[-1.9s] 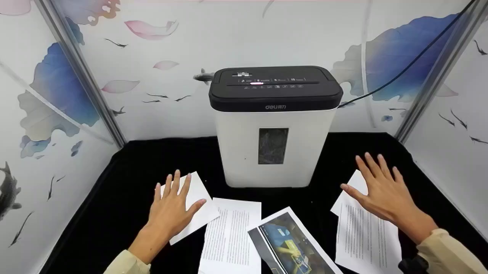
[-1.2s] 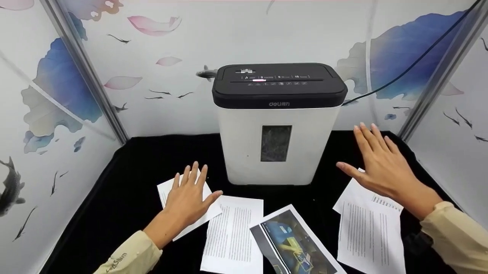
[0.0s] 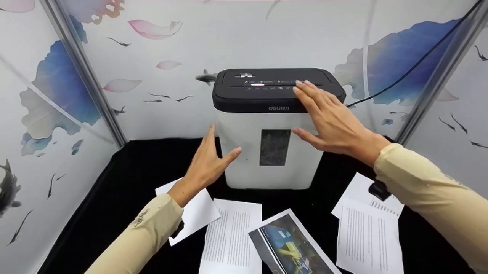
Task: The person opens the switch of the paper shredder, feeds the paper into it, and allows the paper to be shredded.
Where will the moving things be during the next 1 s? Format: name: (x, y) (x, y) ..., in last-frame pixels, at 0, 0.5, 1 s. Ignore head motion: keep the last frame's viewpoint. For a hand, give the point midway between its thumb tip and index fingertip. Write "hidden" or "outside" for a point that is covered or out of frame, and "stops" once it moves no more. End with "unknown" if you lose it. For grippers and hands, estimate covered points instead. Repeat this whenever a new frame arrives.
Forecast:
left hand: (230, 136) (230, 123) (232, 118)
right hand: (297, 111) (275, 91) (257, 79)

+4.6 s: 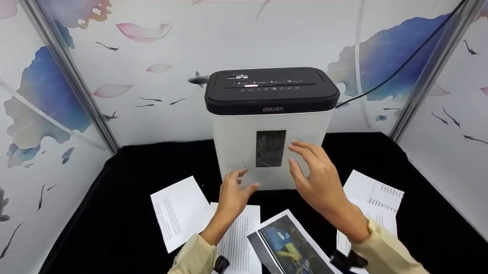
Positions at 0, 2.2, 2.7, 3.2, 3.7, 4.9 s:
paper sheet with color photo: (291, 247) (295, 248) (296, 246) (298, 238) (298, 225) (288, 179)
left hand: (256, 177) (268, 229) (266, 232) (261, 227) (256, 214) (243, 184)

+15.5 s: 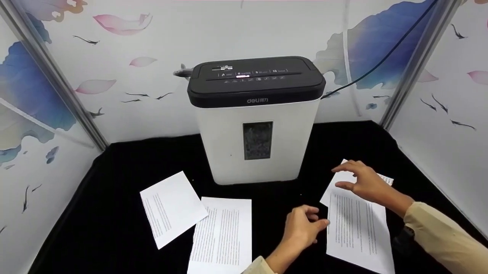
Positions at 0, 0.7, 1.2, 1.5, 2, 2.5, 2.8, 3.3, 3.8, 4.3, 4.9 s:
white sheet with text paragraphs: (358, 228) (358, 228) (359, 227) (358, 227) (360, 226) (360, 223) (356, 218) (341, 208) (325, 194) (311, 182) (291, 174)
left hand: (327, 215) (334, 239) (329, 241) (330, 247) (331, 247) (332, 240) (327, 233) (309, 215) (293, 195) (281, 189) (254, 177)
right hand: (336, 179) (348, 195) (357, 199) (357, 199) (360, 195) (364, 190) (365, 185) (362, 176) (358, 169) (348, 166) (331, 163)

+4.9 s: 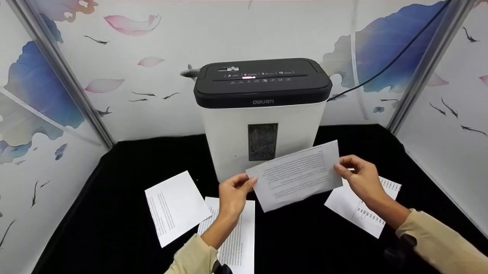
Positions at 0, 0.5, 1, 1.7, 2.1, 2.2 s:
white sheet with text paragraphs: (296, 177) (284, 172) (275, 163) (266, 148) (262, 130) (261, 127)
left hand: (258, 178) (244, 170) (234, 160) (225, 143) (219, 127) (217, 122)
right hand: (337, 166) (328, 163) (320, 156) (315, 141) (315, 128) (314, 124)

